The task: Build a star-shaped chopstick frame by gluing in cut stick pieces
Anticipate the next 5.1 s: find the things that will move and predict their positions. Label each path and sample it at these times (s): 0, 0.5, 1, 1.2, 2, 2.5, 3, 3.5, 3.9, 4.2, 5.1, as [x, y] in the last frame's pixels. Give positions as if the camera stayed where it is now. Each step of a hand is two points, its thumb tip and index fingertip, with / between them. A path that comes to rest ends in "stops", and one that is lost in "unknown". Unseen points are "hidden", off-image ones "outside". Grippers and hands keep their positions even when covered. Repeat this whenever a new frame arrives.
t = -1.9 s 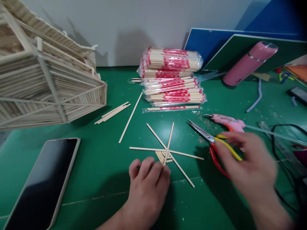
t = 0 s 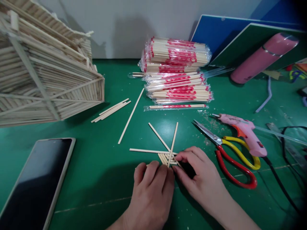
left hand: [171, 179]/[174, 173] [173, 179]/[175, 168] [173, 178]/[175, 167] [174, 179]/[175, 167] [170, 167]/[172, 152] [170, 163]/[173, 149] stops
right hand: [179, 166]/[176, 163] [181, 164]/[177, 162] [181, 165]/[177, 163] [181, 165]/[177, 163] [182, 165]/[178, 160] [181, 165]/[178, 158] [181, 166]/[179, 160] [185, 169]/[182, 170] [182, 166]/[182, 172] stops

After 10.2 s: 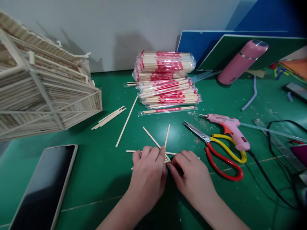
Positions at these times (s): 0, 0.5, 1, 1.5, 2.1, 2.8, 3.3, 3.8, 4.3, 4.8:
left hand: [163, 163]/[166, 150] [163, 163]/[166, 149] [163, 163]/[166, 149] [162, 163]/[166, 149] [163, 162]/[166, 149] [162, 161]/[166, 149] [162, 163]/[166, 150] [162, 166]/[168, 153] [158, 173]/[167, 160] [160, 172]/[167, 162]

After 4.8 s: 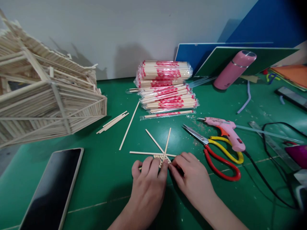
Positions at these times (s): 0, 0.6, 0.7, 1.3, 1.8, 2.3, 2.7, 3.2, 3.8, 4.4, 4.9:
left hand: [162, 173]/[168, 163] [164, 176]/[168, 165] [164, 176]/[168, 165] [164, 176]/[168, 164] [165, 175]/[168, 163] [166, 175]/[167, 164] [169, 177]/[168, 165] [168, 178]/[168, 165] [165, 177]/[167, 165] [166, 179]/[168, 166] [167, 180]/[168, 167]

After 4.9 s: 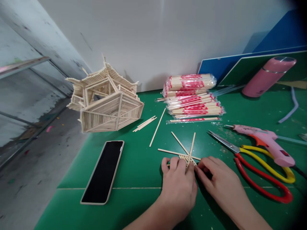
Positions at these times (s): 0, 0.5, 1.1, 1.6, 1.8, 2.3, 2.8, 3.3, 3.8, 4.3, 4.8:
left hand: [193, 177]/[194, 166] [193, 175]/[194, 170] [191, 176]/[194, 168] [191, 177]/[193, 166] [191, 177]/[193, 166] [191, 174]/[194, 163] [190, 173]/[194, 164] [191, 174]/[193, 164] [191, 173]/[194, 162] [186, 168]/[191, 165] [220, 205]/[216, 217]
right hand: [197, 168]/[201, 175] [197, 167]/[202, 174] [197, 167]/[201, 174] [196, 168]/[200, 175] [196, 167]/[200, 174] [198, 165]/[201, 173] [197, 165]/[199, 172] [197, 165]/[200, 172] [197, 165]/[199, 172] [236, 167]/[227, 155] [249, 185]/[234, 173]

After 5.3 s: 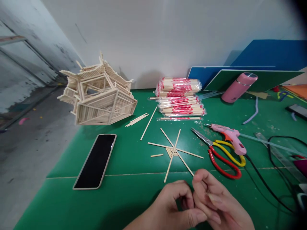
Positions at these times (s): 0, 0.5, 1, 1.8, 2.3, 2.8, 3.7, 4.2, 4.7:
short cut chopstick piece: [157, 155] [157, 155] [159, 155] [156, 155] [161, 160] [166, 153] [161, 148] [173, 171] [176, 161]
left hand: [205, 216]/[189, 213] [158, 156]/[158, 157] [158, 155]/[157, 158] [156, 158]/[154, 158] [161, 164]/[161, 164] [167, 156]/[166, 157] [165, 148]/[166, 147] [174, 174]/[178, 172] [173, 162]/[176, 164]
right hand: [213, 194]/[199, 182] [228, 159]/[222, 145] [223, 152]/[215, 144] [229, 160]/[217, 155] unknown

